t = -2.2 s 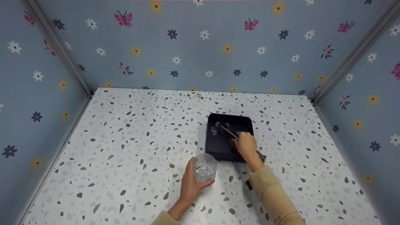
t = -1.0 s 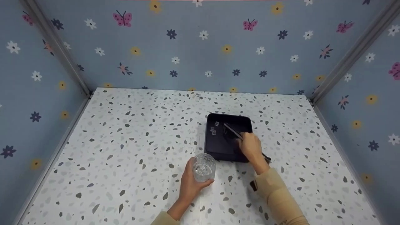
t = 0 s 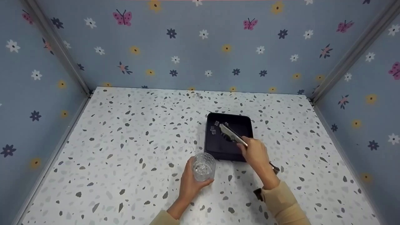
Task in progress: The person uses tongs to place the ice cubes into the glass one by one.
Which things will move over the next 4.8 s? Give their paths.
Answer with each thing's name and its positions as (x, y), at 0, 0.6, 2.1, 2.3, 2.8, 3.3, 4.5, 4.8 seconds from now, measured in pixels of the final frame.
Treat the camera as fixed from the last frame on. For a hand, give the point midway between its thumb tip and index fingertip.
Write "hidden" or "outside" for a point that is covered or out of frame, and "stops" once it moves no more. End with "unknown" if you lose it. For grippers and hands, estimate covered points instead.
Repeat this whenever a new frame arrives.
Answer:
metal tongs: (243, 143) (241, 149) (231, 167) (232, 167) (235, 164) (239, 157) (242, 142) (241, 141)
clear ice cube: (224, 134) (219, 139) (202, 158) hidden hidden hidden hidden hidden
right hand: (236, 142) (232, 147) (221, 163) (221, 162) (224, 157) (231, 150) (236, 138) (236, 137)

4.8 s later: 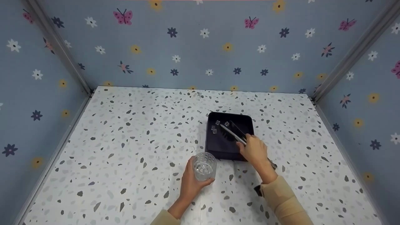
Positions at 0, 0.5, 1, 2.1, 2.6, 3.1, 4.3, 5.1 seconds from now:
metal tongs: (242, 140) (243, 139) (242, 136) (240, 131) (240, 130) (240, 131) (241, 132) (245, 135)
right hand: (237, 137) (238, 136) (237, 134) (234, 128) (234, 127) (234, 128) (235, 128) (237, 130)

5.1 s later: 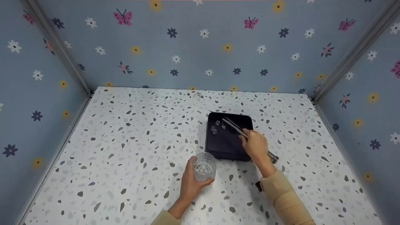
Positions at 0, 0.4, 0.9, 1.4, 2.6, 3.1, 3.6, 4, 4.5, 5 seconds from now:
metal tongs: (244, 135) (246, 139) (244, 143) (244, 154) (240, 168) (241, 166) (244, 161) (246, 154) (244, 148) (240, 142)
clear ice cube: (224, 127) (223, 129) (219, 133) (216, 142) (207, 159) hidden hidden hidden hidden hidden
right hand: (237, 130) (237, 134) (236, 140) (233, 149) (228, 163) (230, 160) (234, 153) (236, 147) (235, 142) (232, 137)

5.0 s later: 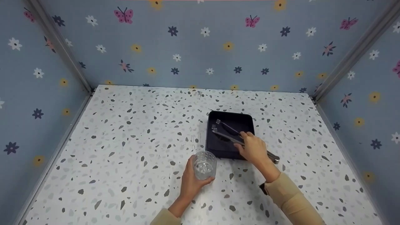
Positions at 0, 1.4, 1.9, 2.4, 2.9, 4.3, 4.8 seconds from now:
metal tongs: (241, 141) (234, 137) (232, 137) (232, 136) (232, 136) (239, 139) (240, 143)
right hand: (233, 136) (226, 132) (225, 132) (226, 132) (226, 132) (231, 134) (231, 137)

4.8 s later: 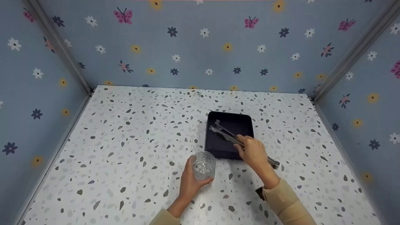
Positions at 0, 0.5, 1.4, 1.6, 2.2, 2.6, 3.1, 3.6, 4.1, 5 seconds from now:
metal tongs: (239, 143) (240, 151) (238, 164) (238, 165) (238, 166) (240, 161) (241, 156) (241, 149) (240, 143) (235, 139)
clear ice cube: (213, 132) (211, 138) (204, 152) (204, 155) hidden hidden hidden hidden hidden hidden
right hand: (231, 138) (229, 146) (227, 158) (226, 160) (226, 160) (229, 155) (231, 150) (232, 143) (232, 139) (229, 133)

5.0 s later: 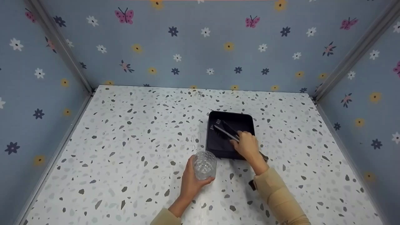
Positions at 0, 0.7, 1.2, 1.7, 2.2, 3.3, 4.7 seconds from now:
metal tongs: (236, 138) (232, 135) (231, 134) (229, 132) (229, 131) (233, 131) (241, 143)

